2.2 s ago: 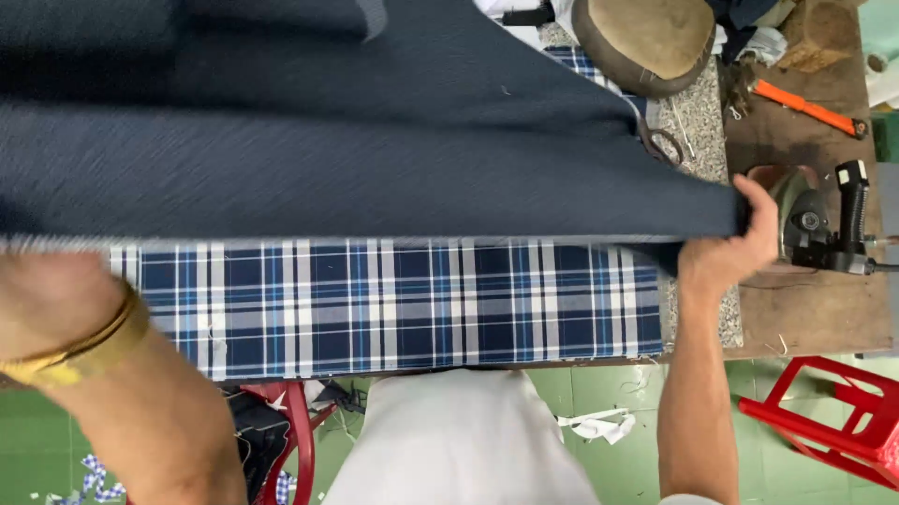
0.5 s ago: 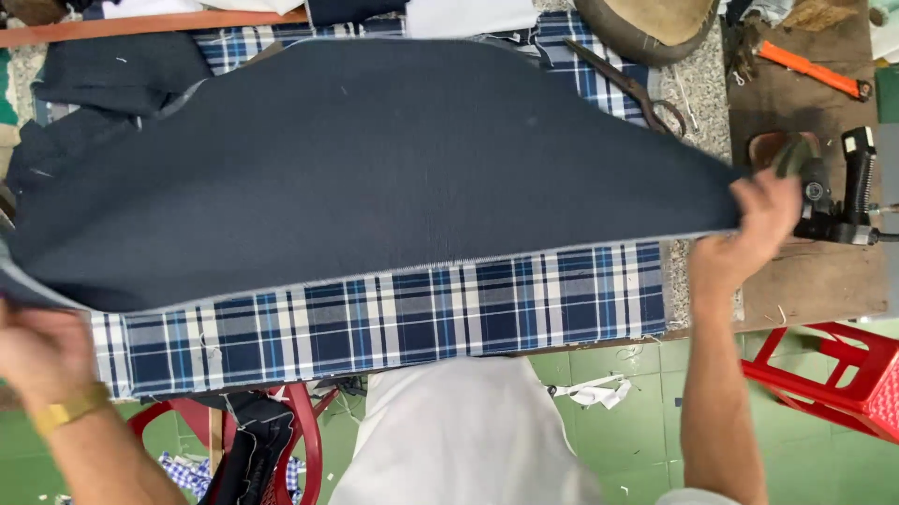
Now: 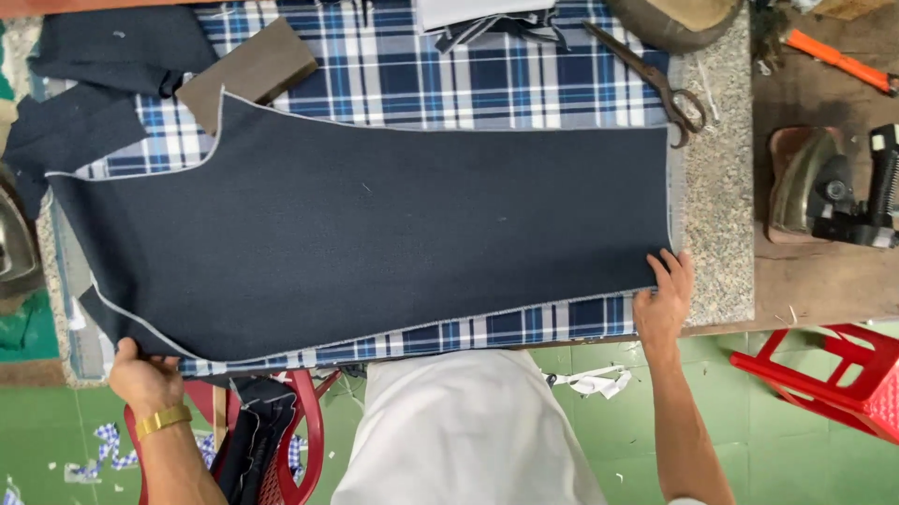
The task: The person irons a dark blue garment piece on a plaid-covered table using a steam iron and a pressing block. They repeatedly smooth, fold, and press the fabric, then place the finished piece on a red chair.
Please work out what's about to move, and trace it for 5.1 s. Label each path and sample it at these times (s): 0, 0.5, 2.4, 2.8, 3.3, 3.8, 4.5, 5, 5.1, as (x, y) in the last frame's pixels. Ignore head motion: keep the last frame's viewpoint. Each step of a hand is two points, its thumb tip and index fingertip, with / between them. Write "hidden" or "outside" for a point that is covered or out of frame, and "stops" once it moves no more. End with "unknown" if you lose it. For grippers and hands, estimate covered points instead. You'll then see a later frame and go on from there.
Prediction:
steam iron with black handle: (826, 189) (826, 189) (756, 243) (502, 290) (356, 236) (259, 139) (537, 179) (636, 187) (608, 196)
left hand: (130, 342)/(132, 360) (238, 268)/(200, 252) (236, 331)/(203, 326) (320, 155)/(306, 127) (206, 137)/(188, 120) (256, 272)/(227, 254) stops
right hand: (658, 292)/(652, 259) (589, 253)/(599, 231) (773, 223)/(790, 222) (472, 292)/(489, 264) (284, 251)/(311, 228) (164, 132)/(215, 114) (503, 144)/(526, 156) (629, 134)/(649, 149) (588, 149)/(611, 173)

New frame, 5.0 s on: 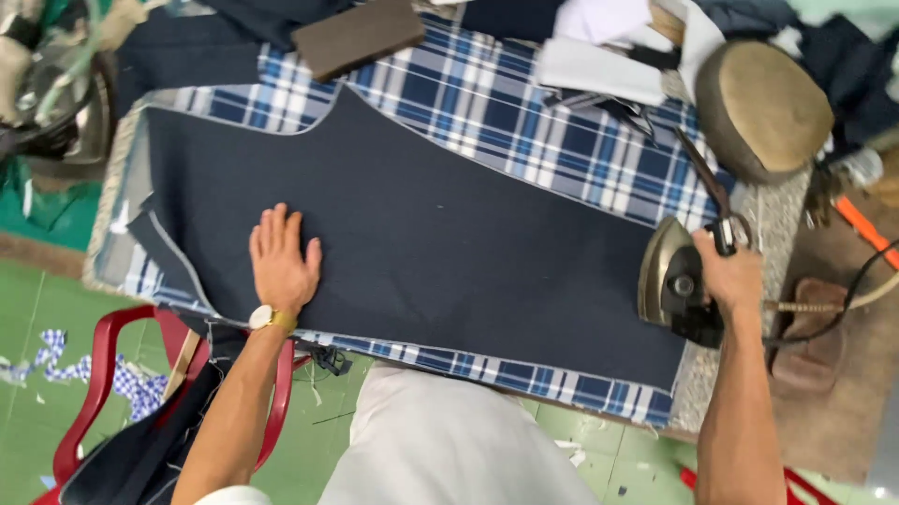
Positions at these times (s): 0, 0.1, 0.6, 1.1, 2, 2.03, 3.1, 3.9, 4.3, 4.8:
steam iron with black handle: (680, 281) (653, 280) (385, 219) (329, 154) (600, 323) (619, 328) (480, 264) (696, 301) (627, 304) (366, 212)
left hand: (315, 239)/(297, 215) (316, 241)/(297, 217) (315, 240)/(295, 215) (269, 257)/(257, 236) (289, 265)/(261, 244) (290, 264)/(261, 243) (285, 265)/(259, 243) (283, 267)/(260, 243) (281, 271)/(258, 247) (254, 275)/(239, 255)
right hand: (698, 233)/(707, 251) (659, 234)/(668, 261) (337, 207)/(368, 200) (279, 115)/(311, 125) (605, 302)/(613, 318) (624, 302)/(630, 320) (418, 254)/(442, 250) (719, 253)/(715, 278) (632, 266)/(642, 293) (316, 191)/(360, 199)

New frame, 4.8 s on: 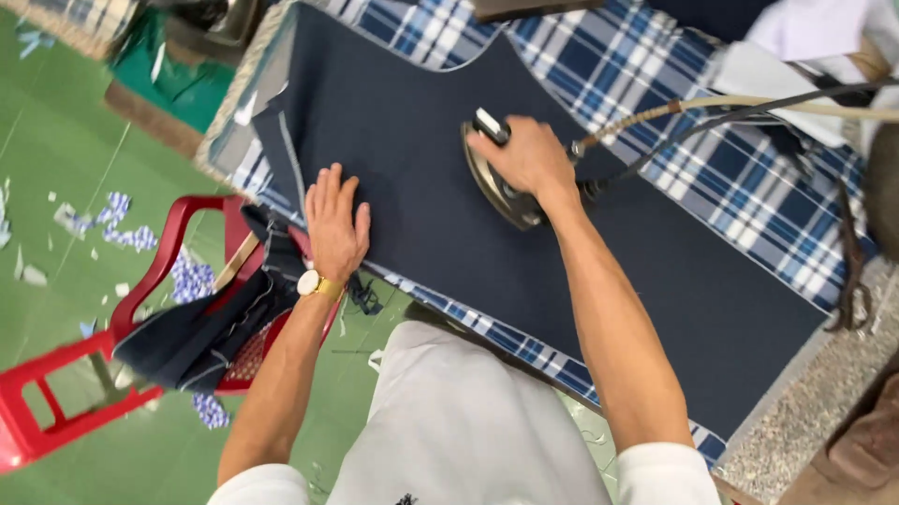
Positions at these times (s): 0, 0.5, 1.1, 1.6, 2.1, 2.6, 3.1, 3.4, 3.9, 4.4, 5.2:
steam iron with black handle: (508, 175) (419, 238) (614, 324) (774, 430) (642, 333) (505, 165) (577, 197) (712, 276) (790, 410) (849, 480) hidden
left hand: (365, 203)/(357, 179) (229, 263)/(218, 257) (444, 207)/(431, 191) (440, 206)/(431, 190) (430, 206)/(424, 186) (399, 279)/(390, 267) (446, 289)/(439, 275) (496, 297)/(491, 282) (536, 322)/(530, 307) (542, 320)/(536, 301) (541, 312)/(534, 296)
right hand: (469, 138)/(503, 160) (348, 245)/(370, 240) (593, 301)/(599, 301) (825, 405)/(813, 437) (615, 319)/(629, 330) (457, 123)/(485, 144) (554, 146)/(574, 181) (741, 231)/(734, 269) (846, 384)/(829, 414) outside/(889, 492) outside/(898, 360)

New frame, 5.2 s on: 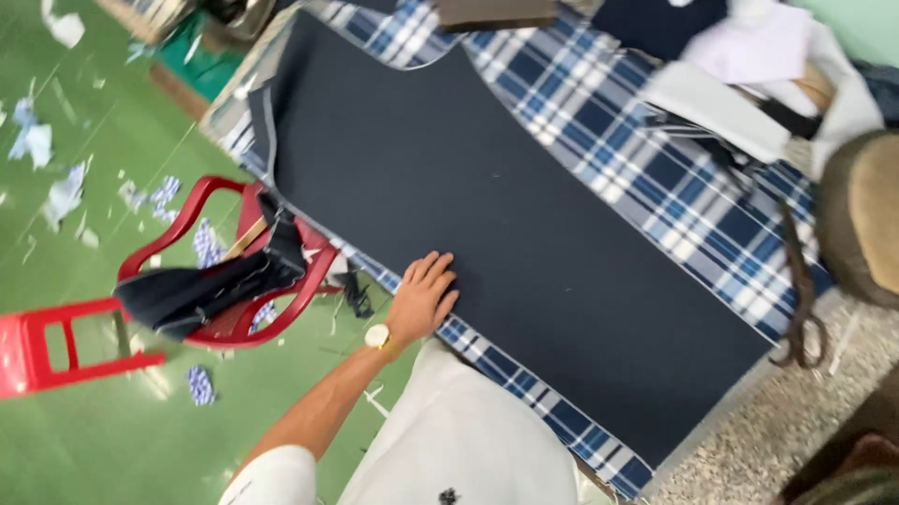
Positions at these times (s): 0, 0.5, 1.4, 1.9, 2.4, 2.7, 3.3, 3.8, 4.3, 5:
dark blue trouser panel: (485, 231) (474, 229) (468, 199) (490, 193) (506, 177) (511, 181) (509, 175) (497, 171) (507, 169) (530, 281)
left hand: (457, 292)/(454, 276) (282, 173)/(252, 165) (259, 114)/(270, 124) (306, 37)/(331, 54) outside/(360, 11) outside/(365, 10) (330, 97)/(337, 106) (370, 108)/(368, 130) (376, 97)/(369, 115) (433, 151)/(435, 150)
right hand: (860, 428)/(850, 408) (658, 399)/(655, 393) (568, 397)/(575, 376) (699, 382)/(704, 380) (727, 339)/(732, 340) (728, 334)/(733, 339) (713, 377)/(700, 387) (642, 321)/(624, 335) (671, 344)/(650, 347) (662, 501)/outside

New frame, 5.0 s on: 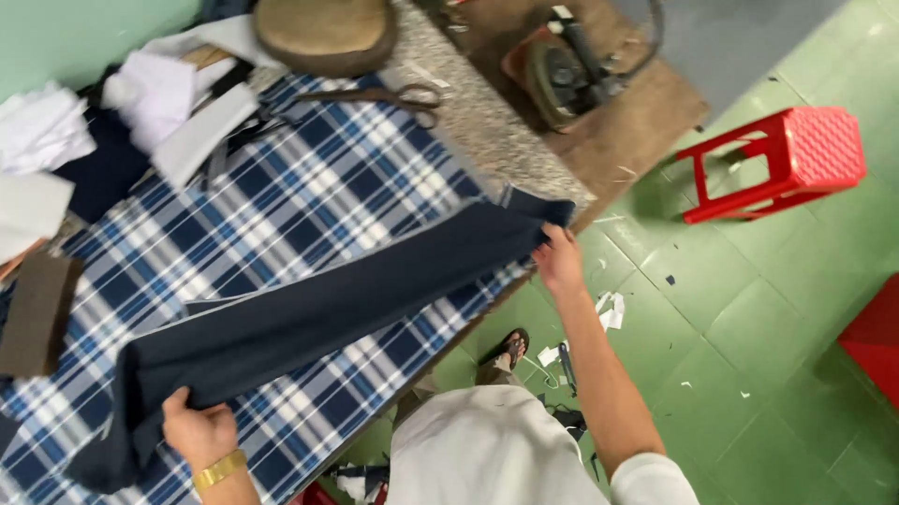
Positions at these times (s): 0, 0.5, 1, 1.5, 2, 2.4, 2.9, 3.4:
dark blue trouser panel: (323, 316) (657, 294) (838, 220) outside outside hidden hidden hidden
left hand: (181, 391)/(182, 388) (535, 215)/(507, 216) (756, 79)/(749, 74) outside (697, 142)/(696, 134) (427, 233)/(410, 213) (347, 355)/(334, 335) outside
right hand: (541, 225)/(548, 224) (835, 413)/(835, 416) (885, 403)/(897, 403) outside (695, 268)/(678, 270) (578, 267)/(566, 267) (343, 401)/(340, 405) (349, 410)/(346, 414)

